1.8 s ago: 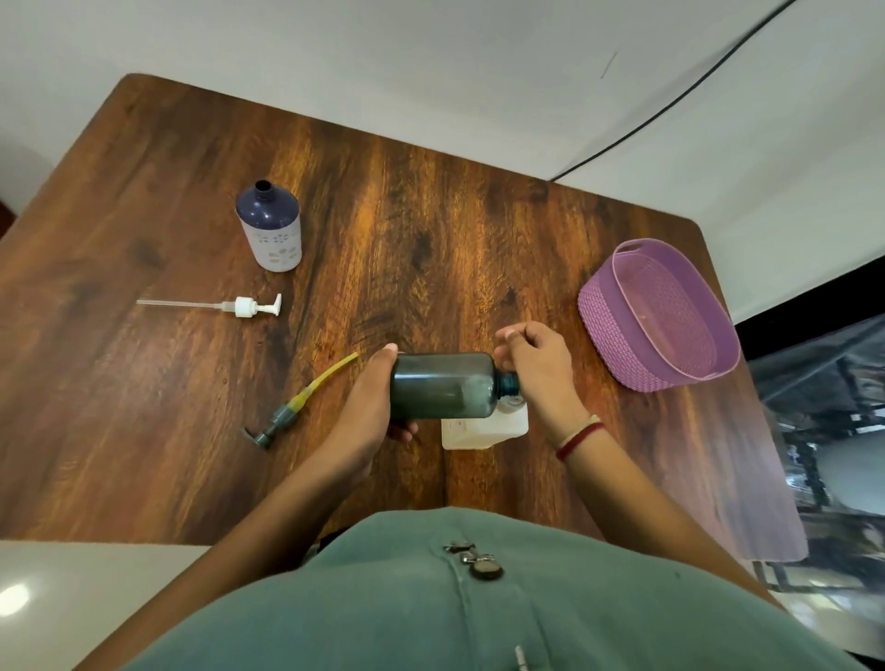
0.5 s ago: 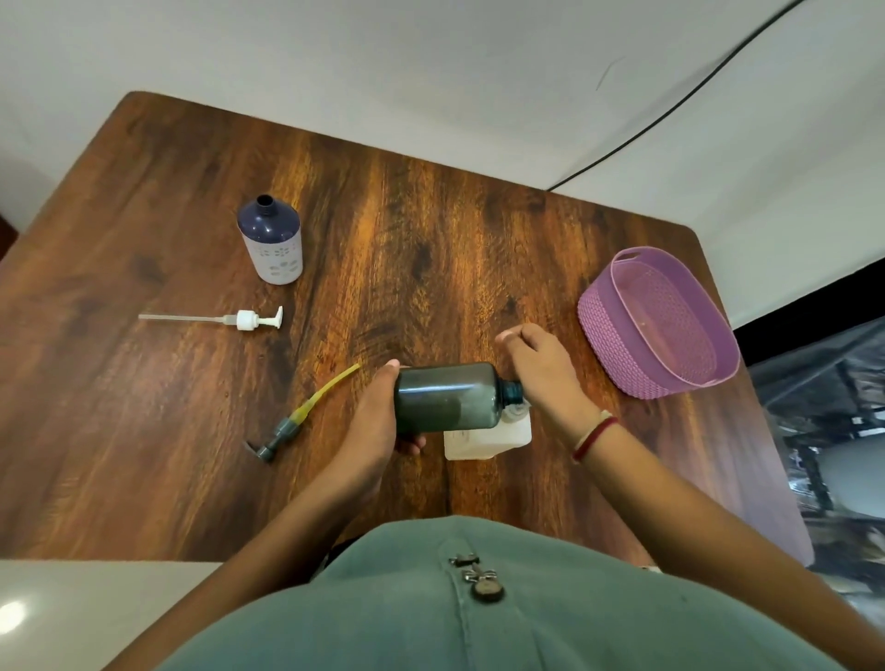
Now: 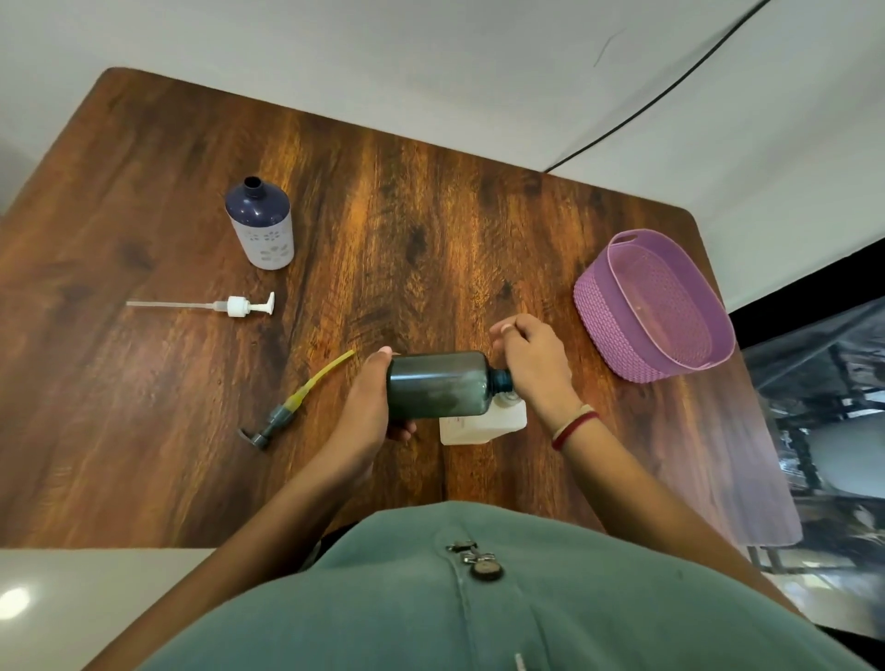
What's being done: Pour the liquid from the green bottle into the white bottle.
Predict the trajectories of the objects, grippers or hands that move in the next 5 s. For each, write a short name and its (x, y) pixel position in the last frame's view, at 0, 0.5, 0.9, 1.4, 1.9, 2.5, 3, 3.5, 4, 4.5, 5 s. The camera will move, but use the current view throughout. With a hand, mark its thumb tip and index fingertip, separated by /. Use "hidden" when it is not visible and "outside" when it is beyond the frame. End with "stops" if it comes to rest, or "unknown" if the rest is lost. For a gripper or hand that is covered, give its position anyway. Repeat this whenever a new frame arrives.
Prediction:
right hand: (510, 325)/(489, 335) (508, 321)/(488, 327) (506, 322)/(487, 327) (497, 326)/(473, 334) (503, 321)/(483, 326) (502, 305)/(487, 329) (504, 309)/(483, 330) (491, 320)/(481, 336) (492, 301)/(488, 331) (504, 298)/(488, 317) (503, 315)/(488, 323)

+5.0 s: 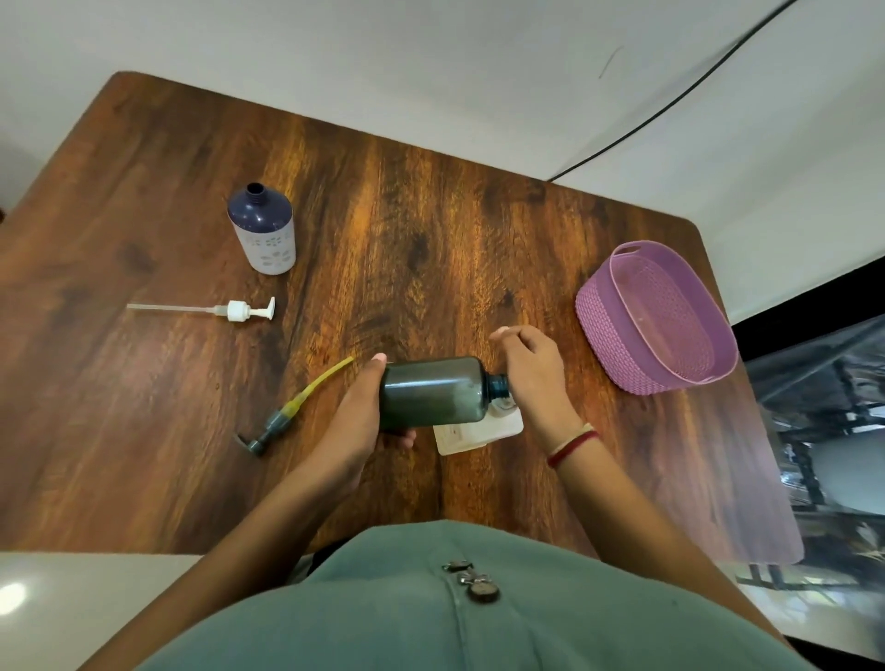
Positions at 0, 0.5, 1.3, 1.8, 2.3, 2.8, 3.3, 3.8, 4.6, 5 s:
right hand: (503, 327)/(488, 334) (505, 330)/(481, 337) (534, 325)/(492, 338) (509, 339)/(487, 329) (501, 338)/(477, 337) (498, 335)/(475, 336) (503, 352)/(474, 330) (503, 352)/(476, 338) (502, 341)/(474, 346) (501, 339)/(476, 339)

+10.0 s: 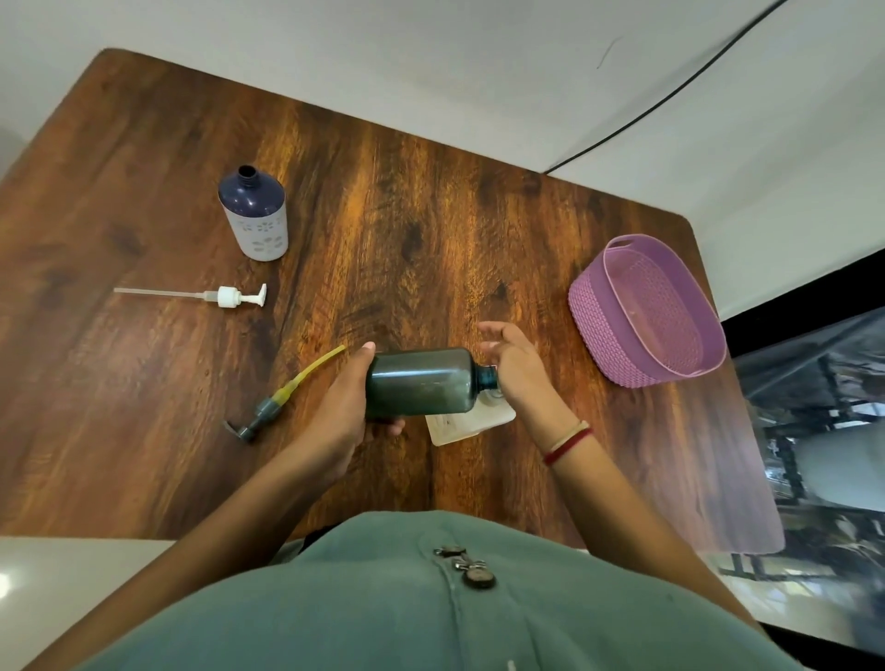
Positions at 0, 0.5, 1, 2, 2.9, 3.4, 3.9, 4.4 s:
right hand: (492, 341)/(474, 324) (497, 334)/(476, 327) (494, 336)/(470, 334) (496, 344)/(472, 336) (498, 328)/(474, 325) (499, 330)/(488, 317) (495, 317)/(482, 312) (504, 319)/(495, 311)

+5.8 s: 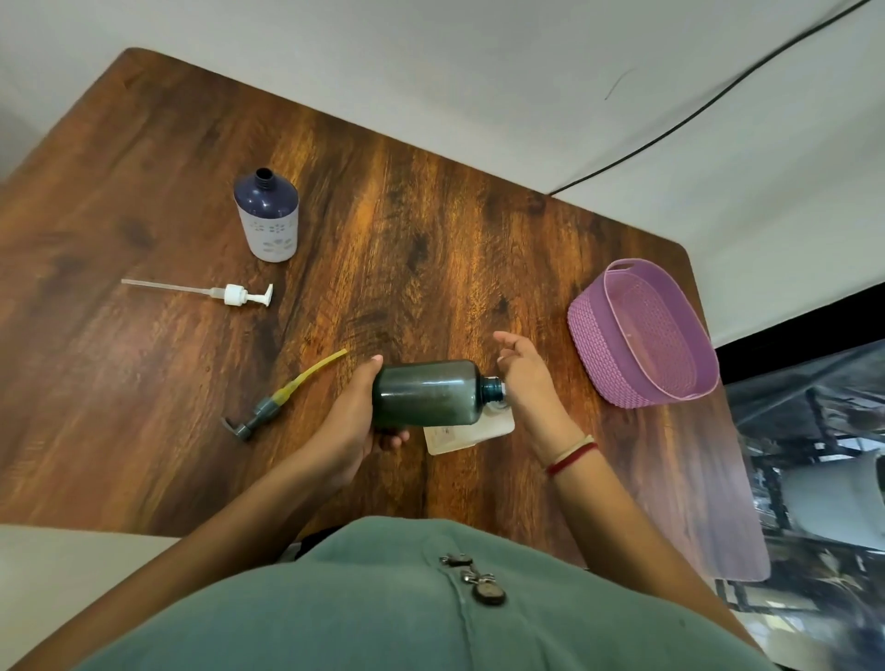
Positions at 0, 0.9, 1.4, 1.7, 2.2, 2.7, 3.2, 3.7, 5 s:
left hand: (379, 353)/(402, 381) (377, 353)/(397, 381) (374, 355)/(397, 380) (374, 356)/(394, 381) (372, 360)/(392, 383) (373, 362)/(394, 387) (382, 358)/(404, 384) (383, 362)/(403, 388) (372, 372)/(402, 397)
right hand: (510, 359)/(494, 333) (504, 365)/(487, 335) (503, 321)/(488, 333) (569, 338)/(531, 339) (524, 371)/(509, 369) (524, 361)/(485, 355) (518, 361)/(487, 349) (519, 370)/(495, 347) (574, 379)/(539, 360)

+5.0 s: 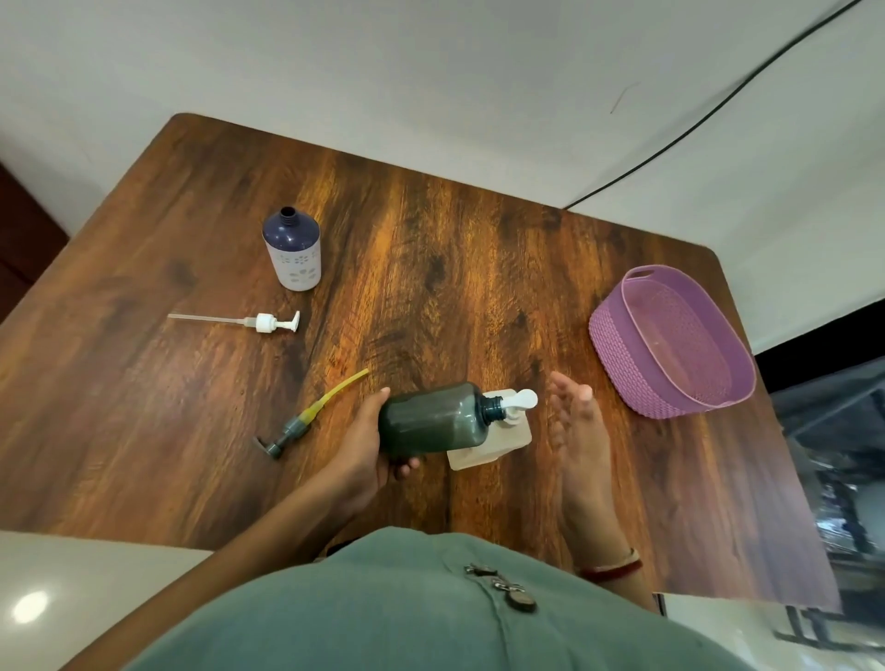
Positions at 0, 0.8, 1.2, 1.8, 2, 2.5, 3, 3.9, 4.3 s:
left hand: (387, 388)/(417, 412) (388, 384)/(418, 407) (388, 379)/(413, 402) (394, 373)/(417, 400) (392, 376)/(417, 402) (399, 378)/(429, 405) (423, 459)/(437, 404) (445, 460)/(448, 390) (444, 462)/(453, 397)
right hand: (580, 386)/(550, 370) (499, 324)/(485, 348) (515, 345)/(495, 346) (503, 348)/(481, 352) (507, 353)/(487, 353) (509, 345)/(488, 345) (510, 343)/(498, 332) (499, 349)/(473, 335) (494, 345)/(465, 340)

